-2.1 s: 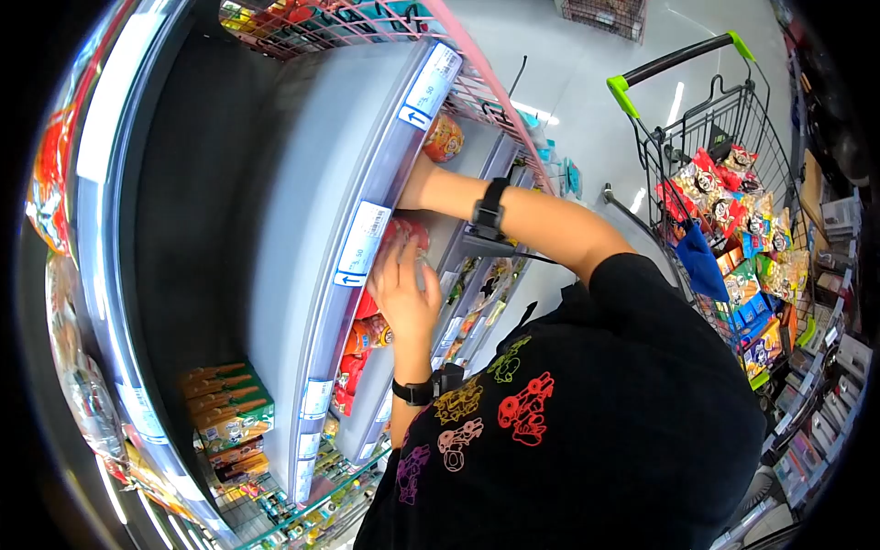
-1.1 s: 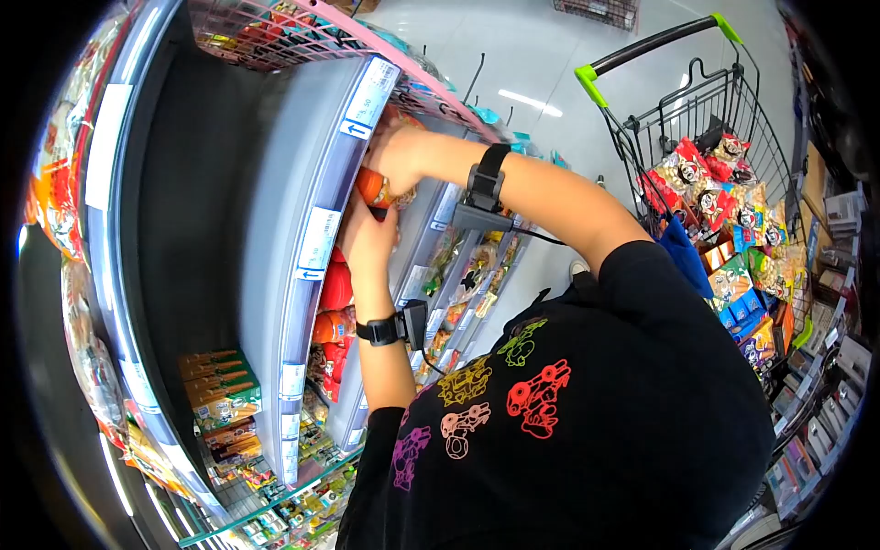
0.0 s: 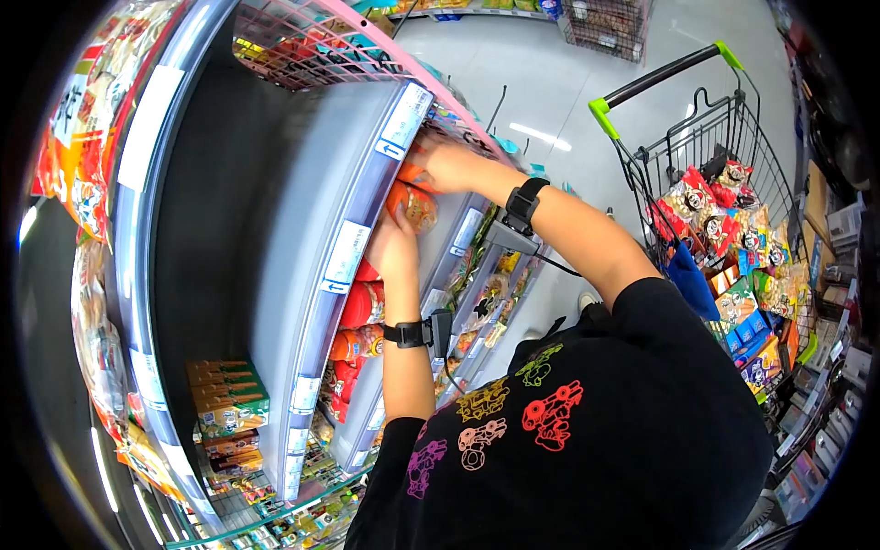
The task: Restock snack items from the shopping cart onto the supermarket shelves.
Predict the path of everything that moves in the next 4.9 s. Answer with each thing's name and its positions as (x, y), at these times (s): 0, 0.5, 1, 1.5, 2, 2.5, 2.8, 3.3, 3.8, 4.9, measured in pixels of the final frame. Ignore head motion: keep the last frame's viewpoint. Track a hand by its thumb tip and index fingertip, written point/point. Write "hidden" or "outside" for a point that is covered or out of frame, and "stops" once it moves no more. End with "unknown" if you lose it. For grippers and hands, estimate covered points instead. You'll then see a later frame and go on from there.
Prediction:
red snack bag: (682, 206) (682, 206) (682, 206) (682, 206) (682, 206) (682, 206) (686, 208) (679, 213) (706, 216) (546, 341)
left hand: (398, 204)/(377, 198) (411, 223)/(379, 206) (570, 294)/(574, 259) (598, 535)/(754, 505) unknown
right hand: (423, 180)/(400, 155) (480, 217)/(453, 198) (596, 321)/(597, 305) (682, 351)/(686, 339) (718, 344)/(723, 332) (724, 233)/(725, 224) (691, 219)/(693, 221) (686, 210)/(689, 216) (715, 217)/(714, 217) (581, 398)/(559, 409)

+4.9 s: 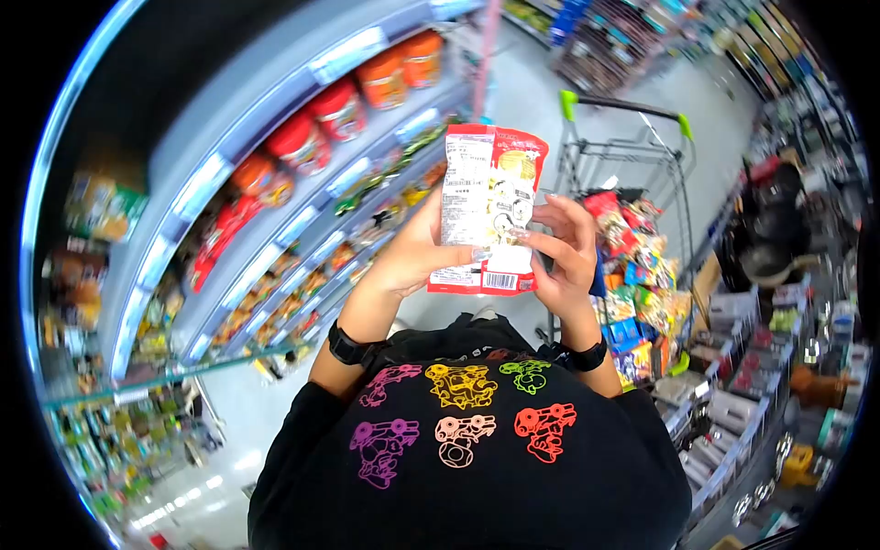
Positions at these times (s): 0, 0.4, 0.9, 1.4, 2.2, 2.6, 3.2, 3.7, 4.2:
red snack bag: (488, 209) (313, 211) (260, 240) (258, 231) (341, 257) (347, 246) (262, 238) (256, 216) (262, 222)
left hand: (483, 256)/(477, 184) (299, 280)/(256, 216) (250, 296)/(210, 254) (243, 290)/(209, 245) (317, 303)/(325, 268) (317, 272)/(341, 266) (229, 247)/(233, 244) (223, 245)/(216, 234) (238, 250)/(227, 239)
right hand: (527, 249)/(521, 234) (378, 254)/(356, 238) (305, 280)/(302, 281) (301, 274)/(294, 275) (302, 248)/(288, 277) (315, 246)/(311, 239) (241, 246)/(237, 222) (231, 192)/(232, 176) (234, 203)/(234, 189)

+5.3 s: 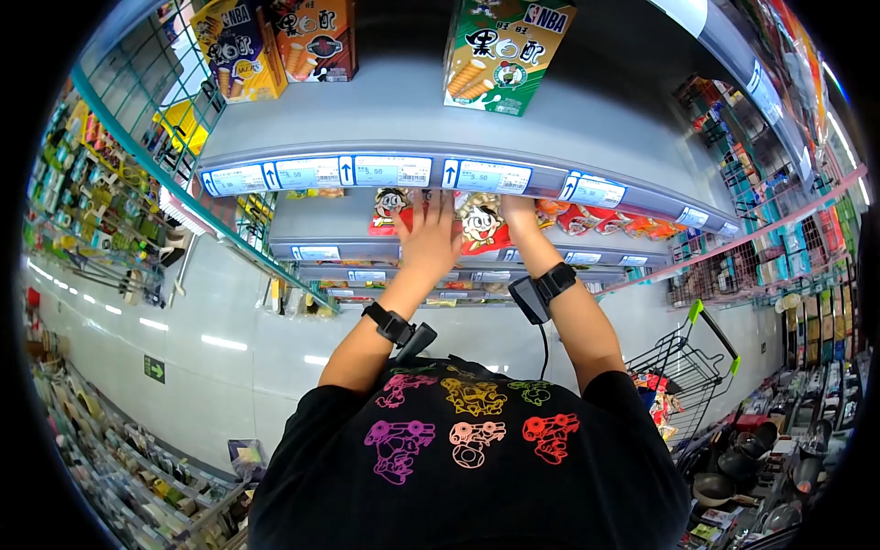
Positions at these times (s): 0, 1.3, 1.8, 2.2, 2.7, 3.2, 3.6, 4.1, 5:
red snack bag: (480, 224) (500, 215) stops
green NBA wafer roll box: hidden hidden hidden (624, 458) (624, 458) (623, 460) (610, 454) (601, 450) (607, 459)
left hand: (456, 233)/(446, 195) (486, 253)/(481, 214) (547, 312)/(566, 293) (630, 365)/(642, 362) (649, 447)/(654, 449) (641, 460)/(643, 462) (631, 457)/(626, 457) (606, 442)/(598, 440) (619, 461)/(605, 452)
right hand: (500, 174)/(501, 168) (466, 194)/(473, 182) (569, 322)/(591, 297) (643, 399)/(655, 396) (624, 480)/(628, 484) (612, 482)/(616, 481) (614, 464)/(614, 468) (624, 466)/(611, 465) (622, 464)/(613, 474)

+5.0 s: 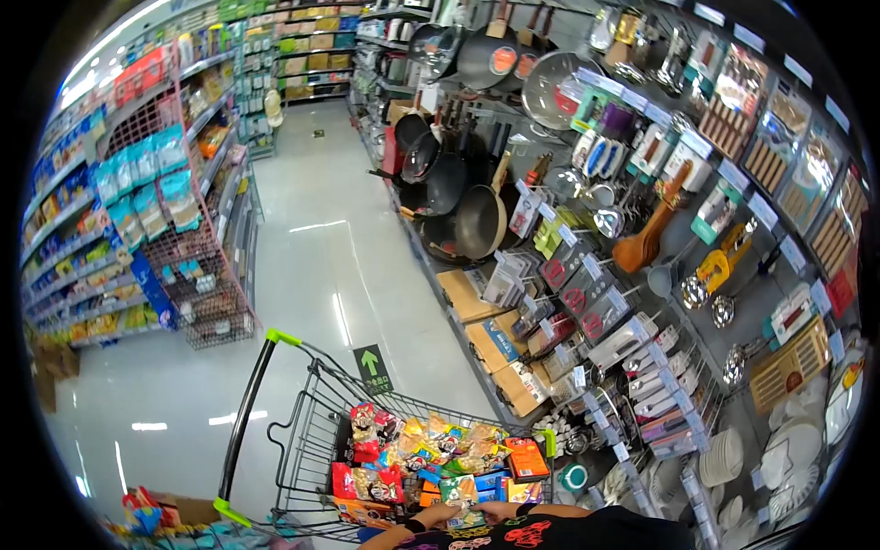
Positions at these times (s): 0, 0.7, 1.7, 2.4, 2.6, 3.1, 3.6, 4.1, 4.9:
green NBA wafer roll box: (459, 495) (463, 503) outside outside outside hidden hidden hidden hidden
left hand: (462, 507)/(452, 517) (467, 503)/(444, 508) outside outside unknown
right hand: (467, 507)/(481, 512) (469, 496)/(477, 504) outside outside outside unknown

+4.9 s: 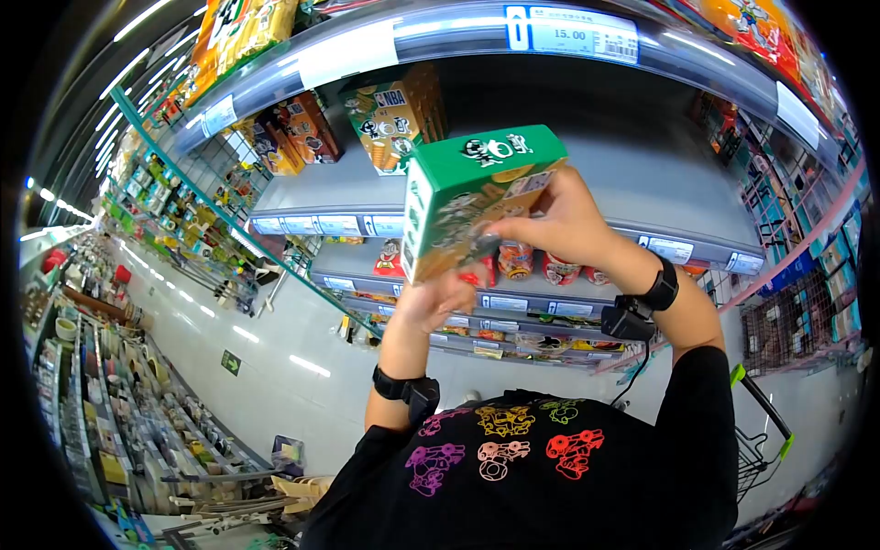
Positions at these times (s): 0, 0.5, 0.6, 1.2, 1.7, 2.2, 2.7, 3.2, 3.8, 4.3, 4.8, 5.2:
green NBA wafer roll box: (474, 197) (363, 146) (361, 149) (380, 142) (376, 140) (373, 138) (372, 137) (375, 136) (383, 132) stops
left hand: (433, 242)/(481, 242) (373, 202)/(347, 181) (373, 194)/(350, 176) (380, 180)/(349, 158) (384, 185)/(345, 167) (382, 182)/(374, 173) (378, 185)/(376, 174) (381, 186)/(378, 172) (384, 186)/(382, 170) (385, 188)/(385, 172) (365, 213)/(361, 192) (486, 252)/(483, 229)
right hand: (490, 234)/(492, 186) (397, 162)/(396, 125) (394, 160)/(394, 124) (419, 156)/(432, 127) (420, 172)/(433, 153) (421, 172)/(433, 159) (424, 170)/(431, 157) (424, 171)/(432, 157) (427, 169)/(435, 159) (429, 176)/(438, 166) (427, 193)/(434, 182) (576, 295)/(581, 283)

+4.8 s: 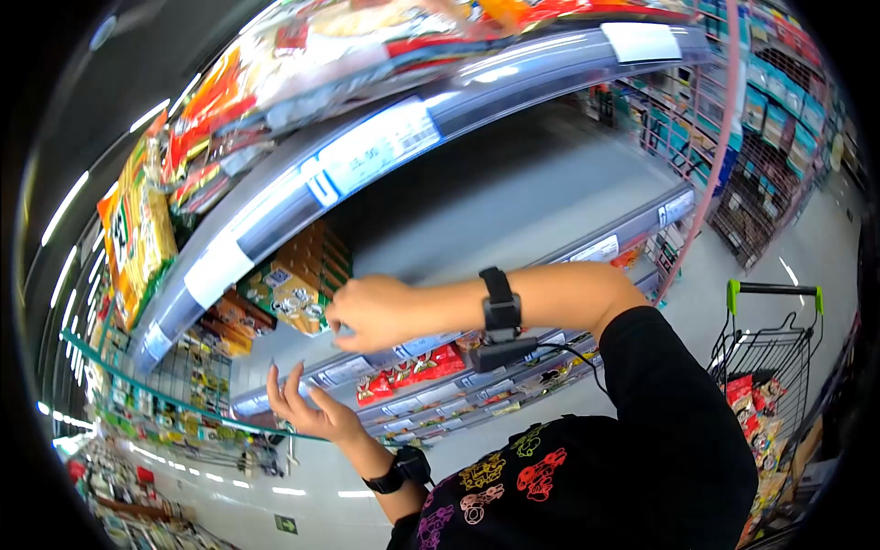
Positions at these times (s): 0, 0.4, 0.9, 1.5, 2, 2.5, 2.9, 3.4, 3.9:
left hand: (306, 385)/(295, 367) (415, 375)/(405, 352) (724, 402)/(726, 381) (735, 448)/(732, 448) (739, 413)/(735, 418) (757, 412)/(745, 420) (767, 412)/(761, 405) (756, 437)/(750, 432) (751, 432)/(755, 407)
right hand: (347, 342)/(349, 327) (516, 363)/(514, 351) (735, 441)/(739, 429) (731, 503)/(733, 505) (736, 459)/(731, 463) (749, 450)/(745, 454) (755, 436)/(747, 436) (763, 436)/(755, 435) (760, 434)/(756, 436)

